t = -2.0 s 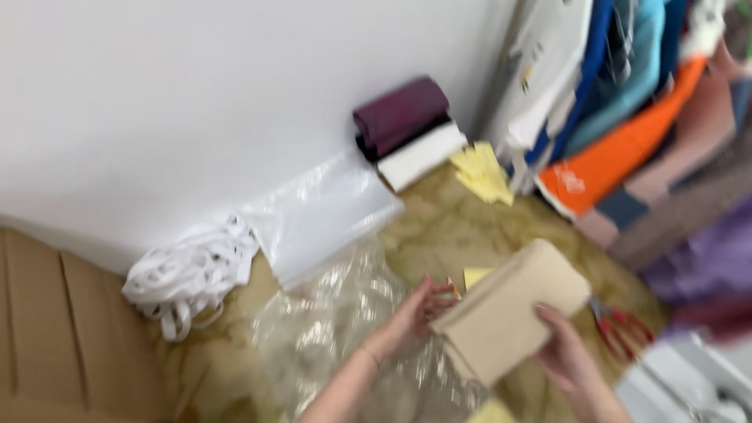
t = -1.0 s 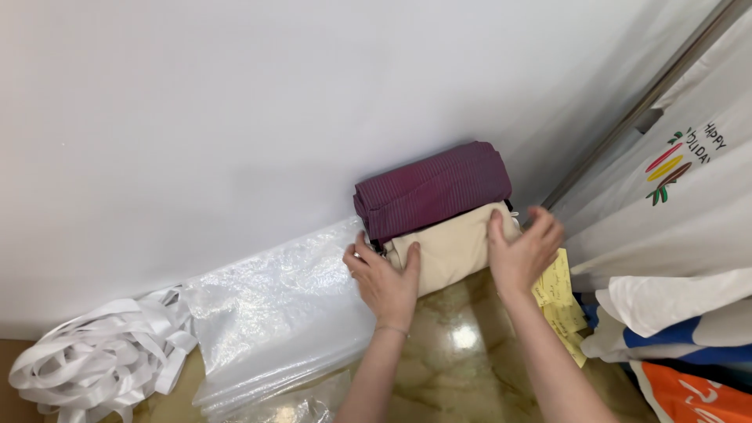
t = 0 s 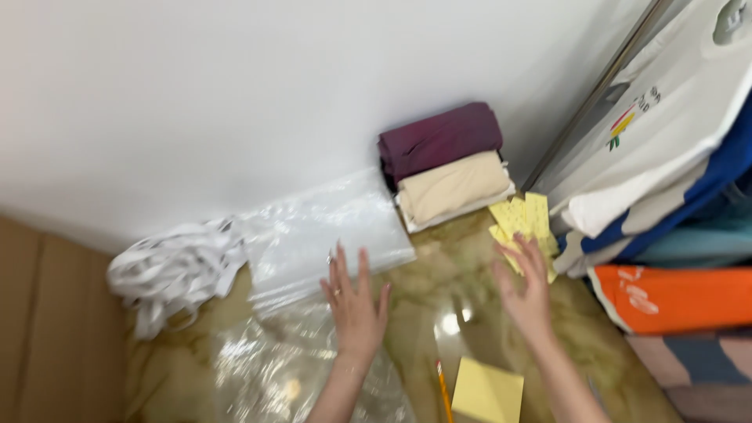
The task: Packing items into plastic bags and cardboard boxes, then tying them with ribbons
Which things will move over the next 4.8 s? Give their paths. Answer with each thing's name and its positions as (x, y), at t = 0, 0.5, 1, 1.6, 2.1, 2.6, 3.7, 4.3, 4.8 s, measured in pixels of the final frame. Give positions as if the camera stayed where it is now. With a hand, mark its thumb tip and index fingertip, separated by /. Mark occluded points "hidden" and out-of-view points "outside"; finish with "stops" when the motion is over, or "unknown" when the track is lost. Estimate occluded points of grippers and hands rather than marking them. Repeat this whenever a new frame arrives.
clear plastic bag: (300, 376) (300, 376) outside (346, 419) outside outside outside outside outside
left hand: (388, 283)/(364, 249) outside outside outside outside outside outside outside outside
right hand: (497, 265)/(499, 246) outside outside outside outside outside outside (332, 421)/(325, 392) (327, 375)/(322, 335)

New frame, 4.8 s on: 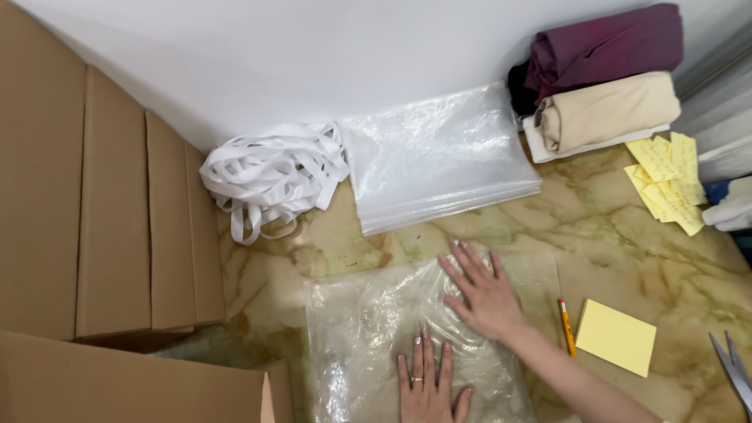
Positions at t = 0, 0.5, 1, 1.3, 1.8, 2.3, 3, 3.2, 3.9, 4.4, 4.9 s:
clear plastic bag: (417, 364) (422, 360) (415, 343) (414, 331) (409, 337) (413, 377) outside (476, 341) (448, 372) (443, 349) (447, 354)
left hand: (473, 387)/(447, 342) (363, 302)/(338, 274) (365, 297)/(336, 267) (356, 286)/(325, 259) (329, 284)/(300, 263) (360, 414)/(323, 385) (299, 337)/(302, 319) (273, 413)/(290, 404) (351, 422)/outside (346, 378)/(343, 382) outside/(323, 404)
right hand: (439, 295)/(436, 255) (478, 255)/(492, 269) (476, 247)/(481, 245) (480, 231)/(486, 227) (454, 248)/(468, 215) (497, 354)/(515, 312) (599, 280)/(603, 269) (713, 330)/(710, 323) (544, 376)/(552, 389) (527, 338)/(537, 353) (575, 384)/(583, 375)

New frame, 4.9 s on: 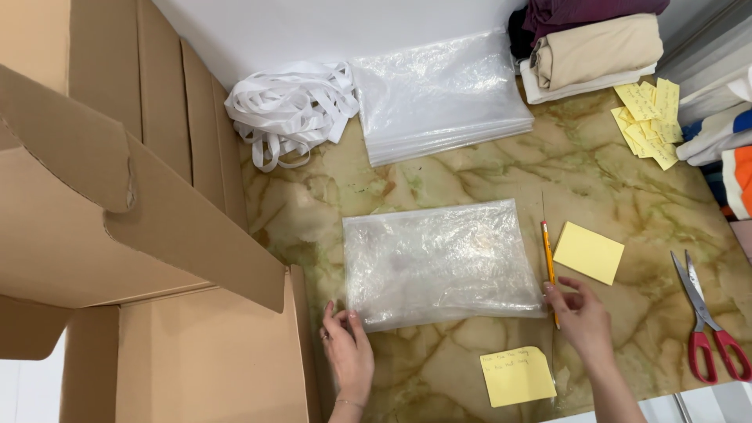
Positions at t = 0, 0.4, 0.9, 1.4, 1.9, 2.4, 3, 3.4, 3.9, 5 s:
clear plastic bag: (439, 264) (436, 268) (439, 276) (438, 274) (438, 282) (433, 287) (434, 292) (439, 289) (457, 239) (442, 106)
left hand: (351, 316)/(332, 304) (347, 305)/(344, 299) (432, 288)/(416, 259) (353, 304)/(347, 308) (355, 313)/(351, 317) (363, 325)/(351, 294) (424, 317)/(408, 284) (357, 287)/(345, 292) (362, 236)/(358, 244) (383, 173)/(368, 168)
right hand: (549, 287)/(557, 284) (530, 296)/(541, 277) (461, 272)/(467, 244) (542, 293)/(550, 307) (530, 308)/(542, 319) (524, 315)/(533, 308) (490, 310)/(503, 278) (524, 272)/(530, 269) (559, 219)/(562, 223) (498, 128)/(497, 115)

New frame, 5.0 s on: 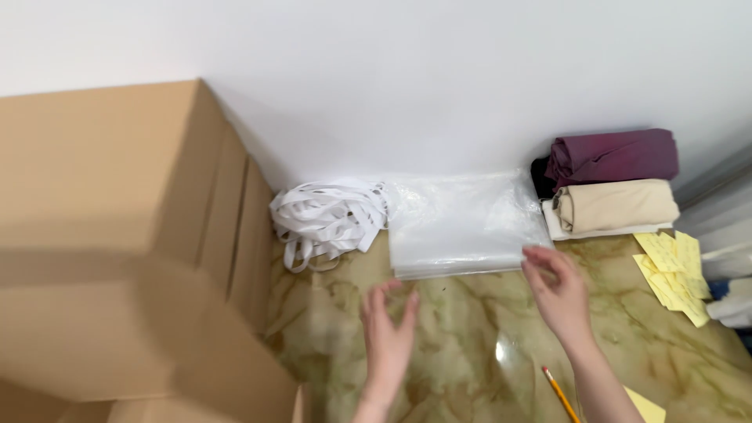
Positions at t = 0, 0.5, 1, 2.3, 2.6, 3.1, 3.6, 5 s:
plain cardboard mailer box: (129, 352) (129, 352) (186, 408) outside outside outside outside outside
left hand: (413, 298)/(400, 289) outside outside outside outside outside outside outside
right hand: (527, 265)/(526, 253) outside outside outside outside outside outside outside

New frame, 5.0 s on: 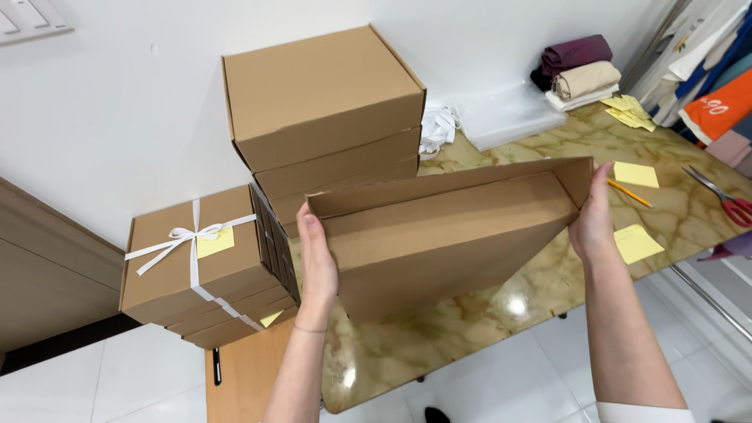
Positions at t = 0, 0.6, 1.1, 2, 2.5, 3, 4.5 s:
plain cardboard mailer box: (447, 239) (457, 257) (455, 315) (420, 73) (322, 69) (333, 67) (311, 85)
left hand: (301, 220)/(314, 198) (336, 277)/(309, 237) (314, 340)/(325, 320) (280, 180)/(261, 145) (214, 88)/(196, 84) (228, 116)/(214, 116) (131, 303)/(144, 317)
right hand: (610, 161)/(572, 148) (584, 239)/(605, 210) (605, 341)/(577, 326) (591, 152)/(566, 146) (424, 35)/(434, 49) (425, 64)/(442, 67) (276, 257)/(295, 261)

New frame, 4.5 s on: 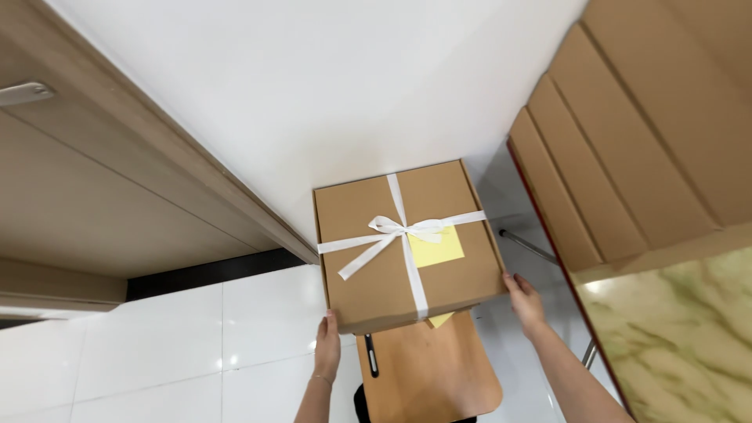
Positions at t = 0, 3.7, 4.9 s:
cardboard box tied with white ribbon: (407, 244) outside outside
left hand: (329, 310)/(327, 316) outside (686, 393)/(636, 377)
right hand: (506, 273)/(513, 274) outside outside

